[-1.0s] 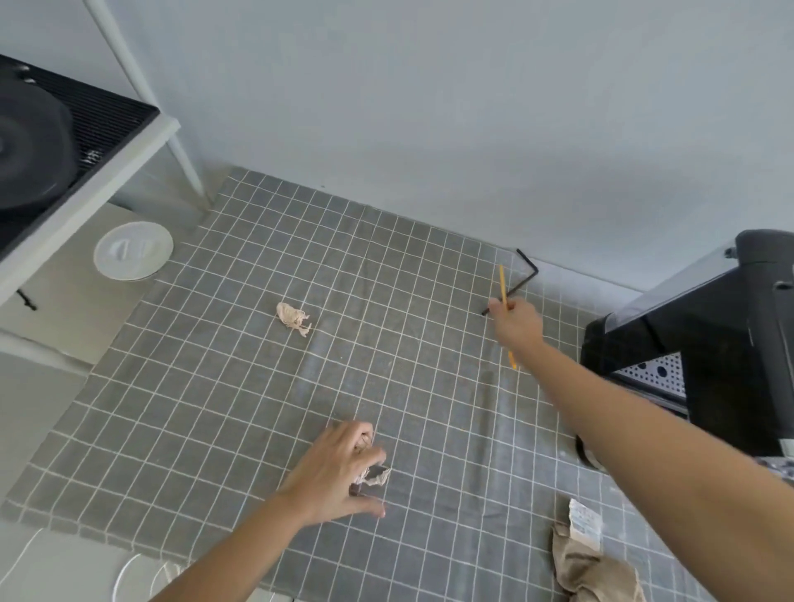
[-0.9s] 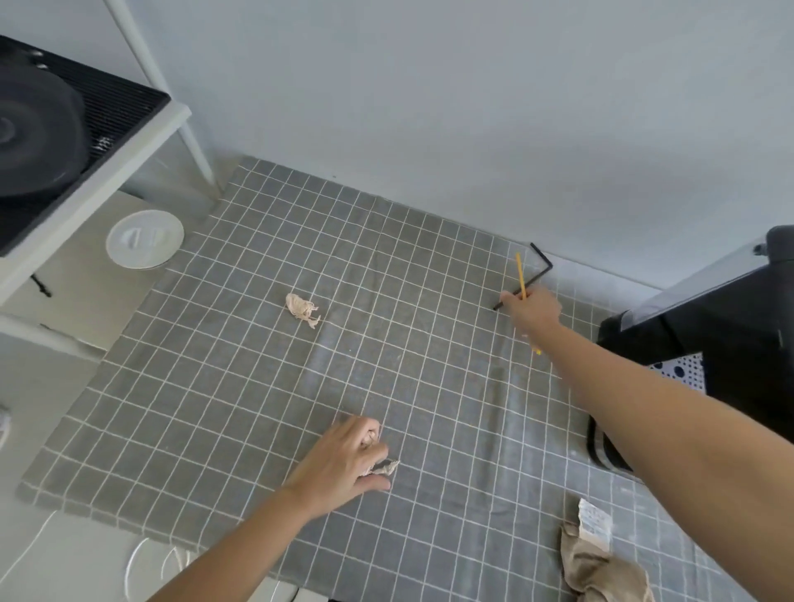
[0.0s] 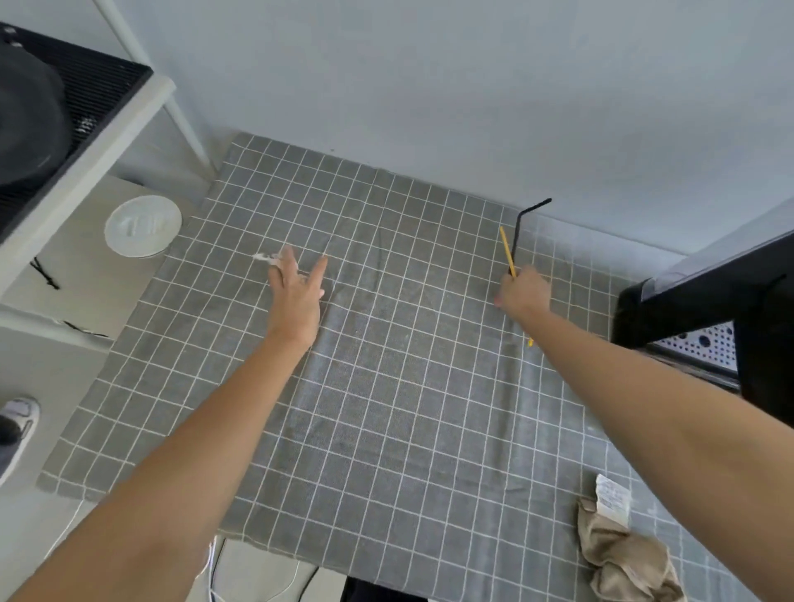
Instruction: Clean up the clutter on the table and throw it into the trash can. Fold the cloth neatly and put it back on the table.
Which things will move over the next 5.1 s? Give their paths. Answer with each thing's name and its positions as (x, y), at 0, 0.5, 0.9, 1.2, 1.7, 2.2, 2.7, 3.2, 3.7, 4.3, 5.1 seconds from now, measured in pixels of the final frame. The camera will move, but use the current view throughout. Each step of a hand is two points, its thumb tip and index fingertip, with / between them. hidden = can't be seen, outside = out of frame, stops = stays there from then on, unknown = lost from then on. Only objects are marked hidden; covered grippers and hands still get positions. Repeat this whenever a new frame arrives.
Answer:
yellow straw: (515, 278) (529, 331) (697, 492) outside outside outside hidden hidden hidden hidden hidden
black bent straw: (515, 242) (503, 283) (662, 440) outside outside hidden hidden hidden hidden hidden hidden
beige cloth: (627, 559) (627, 559) (627, 559) (627, 559) (627, 559) (627, 559) (627, 559) outside outside outside outside
left hand: (299, 298)/(319, 257) (357, 303)/(361, 278) (587, 437)/(593, 419) outside outside outside outside (671, 599)/(664, 555) outside outside outside
right hand: (510, 279)/(513, 284) (521, 328)/(513, 330) (692, 495)/(692, 504) outside outside outside outside outside outside/(735, 587) outside outside

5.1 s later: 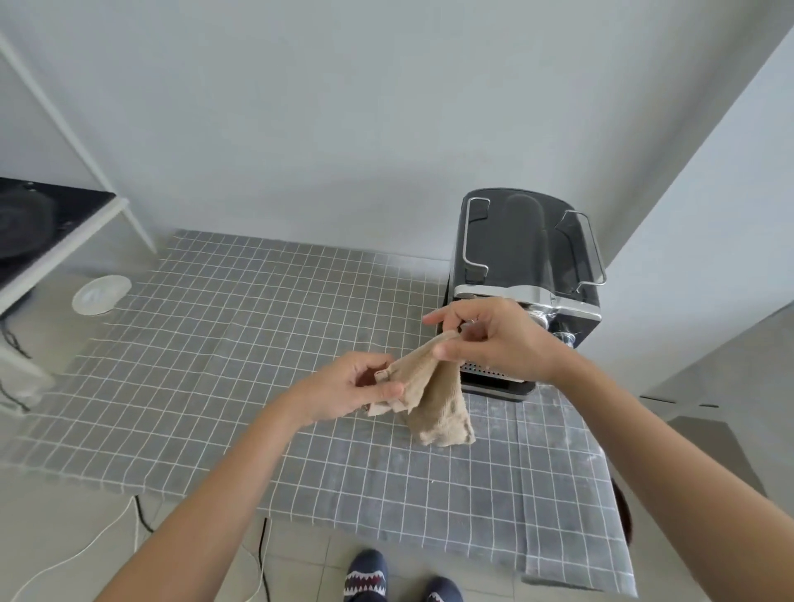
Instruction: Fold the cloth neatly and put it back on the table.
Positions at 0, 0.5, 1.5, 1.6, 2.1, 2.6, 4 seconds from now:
beige cloth: (431, 395) (425, 392) (348, 374) (344, 360) (388, 435) (396, 430) (532, 471)
left hand: (406, 387)/(409, 389) (391, 383)/(381, 383) (310, 336)/(317, 305) (313, 321)/(315, 295) (364, 522)/(370, 506) (380, 397)/(377, 365) (521, 479)/(516, 438)
right hand: (436, 346)/(459, 348) (423, 339)/(443, 333) (365, 325)/(374, 325) (370, 310)/(382, 308) (426, 497)/(426, 493) (433, 440)/(448, 436) (556, 468)/(570, 450)

